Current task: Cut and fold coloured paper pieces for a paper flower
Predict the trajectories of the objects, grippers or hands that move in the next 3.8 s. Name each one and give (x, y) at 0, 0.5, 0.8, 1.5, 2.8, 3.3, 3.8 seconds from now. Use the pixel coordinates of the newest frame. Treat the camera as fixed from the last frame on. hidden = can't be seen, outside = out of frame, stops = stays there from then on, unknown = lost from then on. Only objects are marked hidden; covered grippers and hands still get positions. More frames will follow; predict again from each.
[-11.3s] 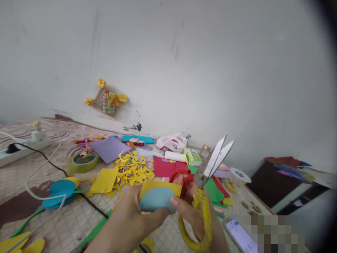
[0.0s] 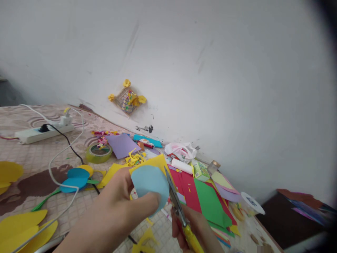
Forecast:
scissors with red and yellow handles: hidden hidden hidden (237, 197) hidden hidden (175, 208)
yellow paper with light blue petal template: hidden (151, 179) (151, 179) (170, 198) (132, 156) (150, 172) (154, 177)

